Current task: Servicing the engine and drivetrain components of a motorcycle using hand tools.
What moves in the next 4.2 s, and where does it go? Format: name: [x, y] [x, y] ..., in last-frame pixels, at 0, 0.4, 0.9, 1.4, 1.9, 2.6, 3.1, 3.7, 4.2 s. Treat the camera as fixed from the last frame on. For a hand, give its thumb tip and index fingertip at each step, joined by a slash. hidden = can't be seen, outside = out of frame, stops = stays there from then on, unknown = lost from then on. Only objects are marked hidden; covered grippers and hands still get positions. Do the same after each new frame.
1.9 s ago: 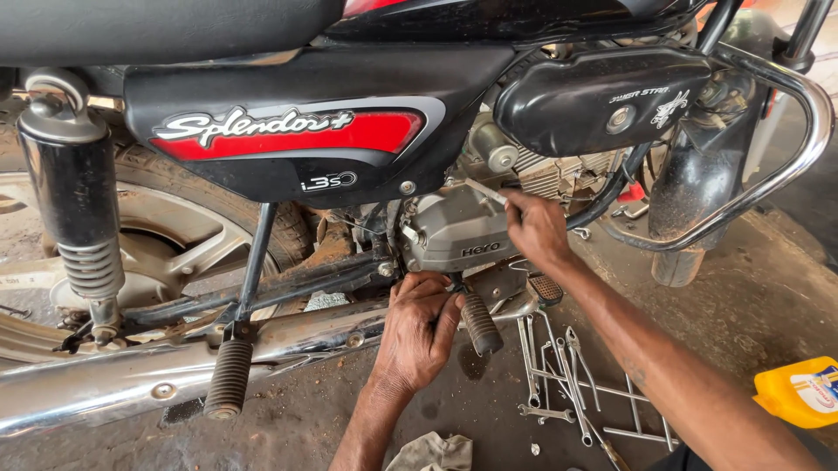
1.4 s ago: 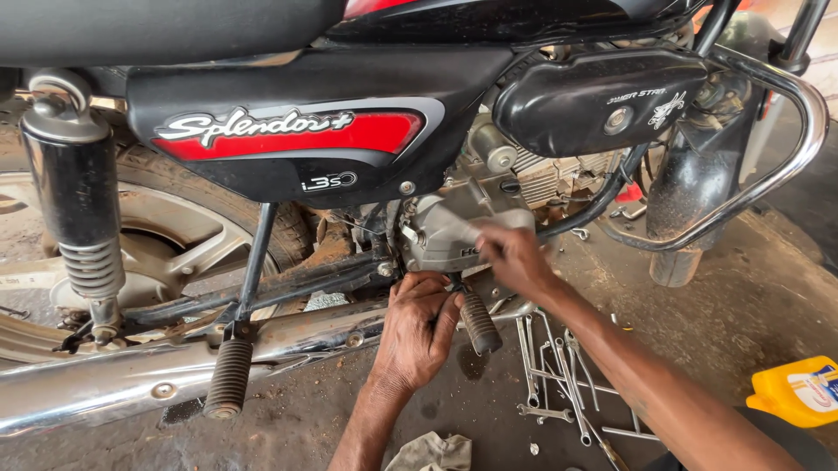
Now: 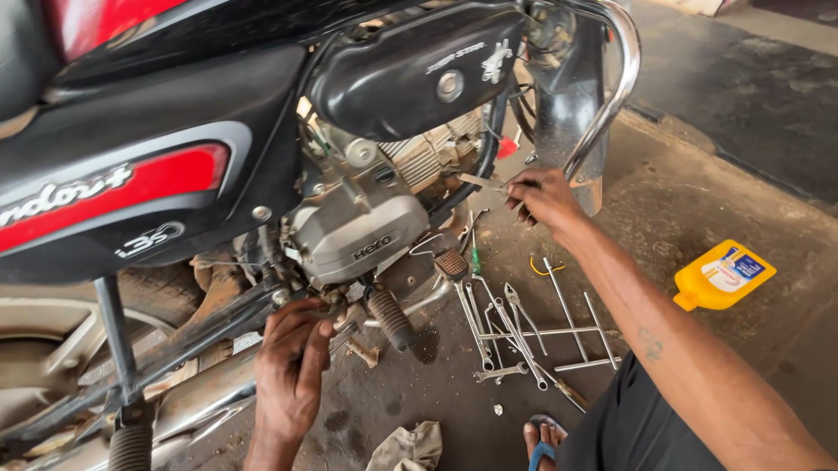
large ring spanner: [488, 184] [506, 191] [481, 255] [511, 272] [492, 257] [467, 237] stops
beige cloth rag: [407, 449] [407, 449] [407, 449] [407, 449] [407, 449] [407, 449] [407, 449] [481, 371] [467, 383]
kick-start lever with ribbed rubber grip: hidden hidden hidden hidden [304, 298] [318, 334] stops
left hand: [329, 324]/[329, 357] [319, 325]/[318, 357] [336, 306]/[338, 307] [344, 317]/[335, 317] [341, 369]/[328, 389] [436, 397]/[430, 391] [428, 434]/[425, 420] [494, 366]/[480, 345] [467, 339]/[443, 336]
right hand: [512, 189]/[507, 190] [526, 193]/[522, 188] [508, 246]/[504, 247] [531, 266]/[527, 269] [520, 305]/[517, 308] [525, 298]/[523, 297] [490, 330]/[484, 321] [467, 324]/[453, 349] [461, 339]/[446, 357]

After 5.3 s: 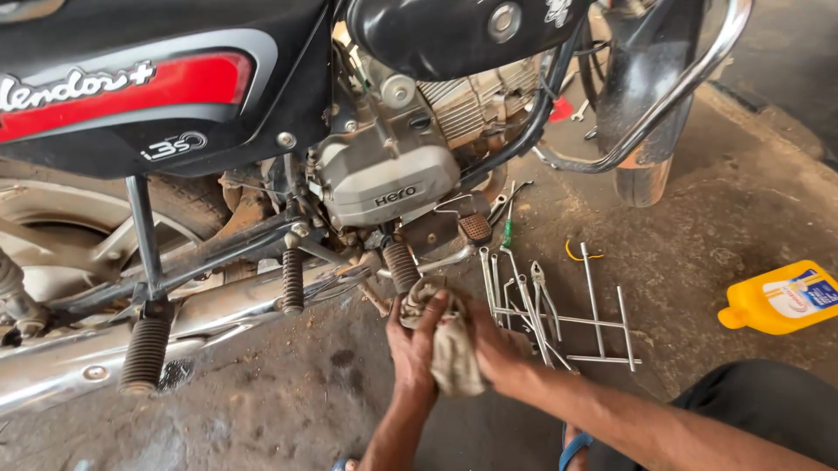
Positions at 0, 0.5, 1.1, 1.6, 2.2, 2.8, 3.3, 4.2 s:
beige cloth rag: [448, 343] [442, 328] [451, 357] [473, 373] [462, 377] [434, 421] [450, 451] [450, 451]
left hand: [444, 299]/[421, 287] [409, 281]/[388, 268] [437, 293]/[431, 287] [461, 320]/[445, 314] [450, 325]/[435, 322] [445, 372]/[420, 355] [548, 411]/[538, 393] outside/[534, 462]
right hand: [445, 294]/[426, 304] [453, 280]/[438, 286] [449, 321]/[435, 325] [464, 326]/[455, 328] [453, 339]/[442, 333] [490, 405]/[490, 397] [532, 325]/[534, 314] [564, 377]/[564, 369]

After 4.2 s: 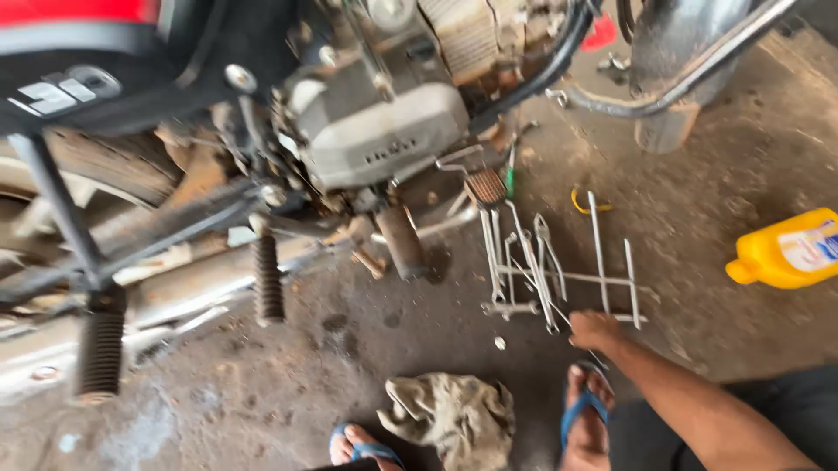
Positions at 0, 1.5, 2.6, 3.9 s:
long screwdriver with dark handle: hidden [529, 361] [538, 362] [549, 355]
left hand: outside/[553, 442] [517, 204]/[495, 206] [512, 209]/[499, 227] [494, 363]/[489, 340]
right hand: [578, 341]/[578, 332] [502, 345]/[501, 349] [514, 344]/[521, 334] [456, 414]/[455, 379]

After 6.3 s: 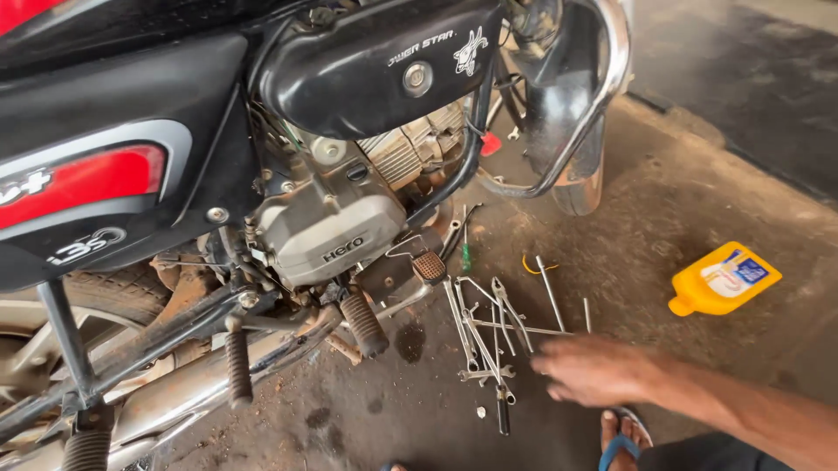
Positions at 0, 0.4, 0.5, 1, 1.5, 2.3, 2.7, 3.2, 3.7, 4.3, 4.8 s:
right hand: [553, 396]/[542, 371] [542, 399]/[522, 366] [543, 396]/[523, 363] [521, 409]/[500, 382] [525, 392]/[512, 364] [529, 401]/[518, 373] [526, 402]/[515, 377] [526, 405]/[515, 382] stops

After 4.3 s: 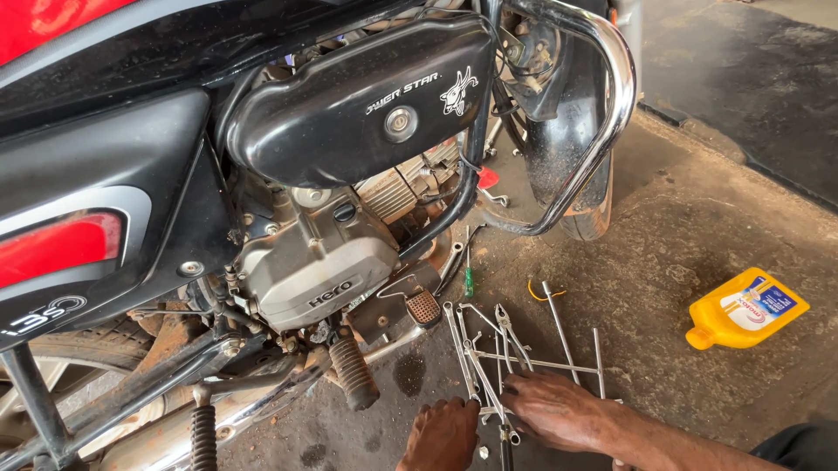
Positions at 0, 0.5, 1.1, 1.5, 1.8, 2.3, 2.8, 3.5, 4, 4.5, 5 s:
small offset ring spanner: [486, 321] [486, 321] [486, 321] [486, 321] [486, 321] [486, 321] [486, 321] [486, 321] [486, 321] [479, 286] [474, 256]
left hand: [474, 442]/[467, 416] [474, 443]/[466, 417] [473, 443]/[467, 416] [469, 433]/[469, 416] [468, 430]/[469, 416] [471, 439]/[468, 418] [472, 438]/[466, 415] [453, 398]/[442, 380] [397, 377]/[391, 350] [394, 395]/[389, 360] [399, 406]/[393, 366]
right hand: [521, 424]/[511, 400] [521, 423]/[512, 403] [524, 424]/[512, 404] [526, 426]/[505, 397] [523, 427]/[505, 399] [525, 419]/[513, 403] [527, 414]/[512, 395] [572, 351]/[573, 350] [487, 325]/[486, 315] [482, 299]/[488, 306] [473, 262]/[473, 267]

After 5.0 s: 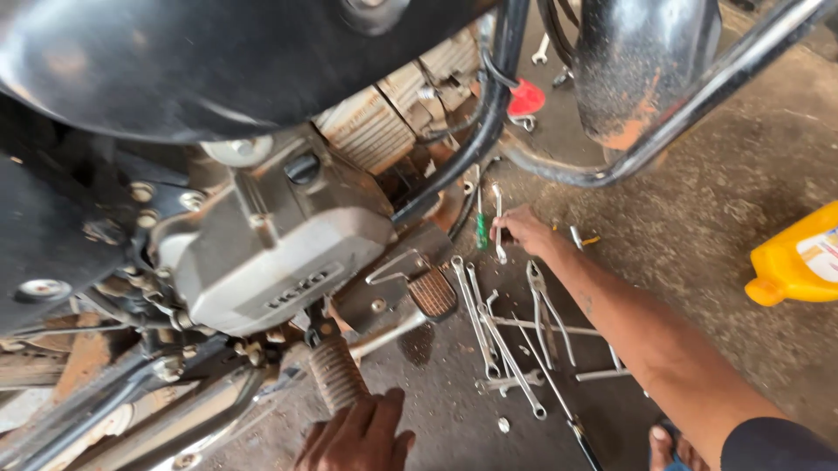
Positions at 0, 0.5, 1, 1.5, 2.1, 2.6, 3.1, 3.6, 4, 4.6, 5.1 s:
long screwdriver with dark handle: [574, 425] [574, 425] [574, 425] [574, 425] [574, 425] [574, 425] [574, 425] [574, 425] [574, 425] [530, 390] [524, 387]
small offset ring spanner: [499, 224] [481, 184] [493, 348] [519, 397] hidden hidden hidden [476, 386] stops
long slim ring spanner: [512, 362] [512, 362] [512, 362] [512, 362] [512, 362] [512, 362] [512, 362] [490, 376] [453, 313] stops
short open-ended spanner: [509, 382] [509, 382] [509, 382] [509, 382] [509, 382] [509, 382] [509, 382] [509, 382] [504, 360] stops
left hand: [408, 440]/[397, 384] [412, 439]/[400, 390] [420, 455]/[408, 420] [423, 442]/[418, 430] [421, 428]/[448, 390] [415, 380]/[418, 309] [418, 367]/[411, 306] [420, 368]/[411, 305] [433, 375]/[413, 308] [427, 373]/[412, 307] [421, 374]/[412, 307]
right hand: [491, 221]/[491, 227] [486, 159]/[486, 162] [510, 324]/[493, 322] [547, 419]/[531, 397] [532, 441]/[505, 407] [542, 366]/[532, 338] [526, 405]/[529, 386] [515, 397]/[530, 384] [504, 323]/[514, 318] [528, 343]/[531, 342] [534, 359]/[539, 356]

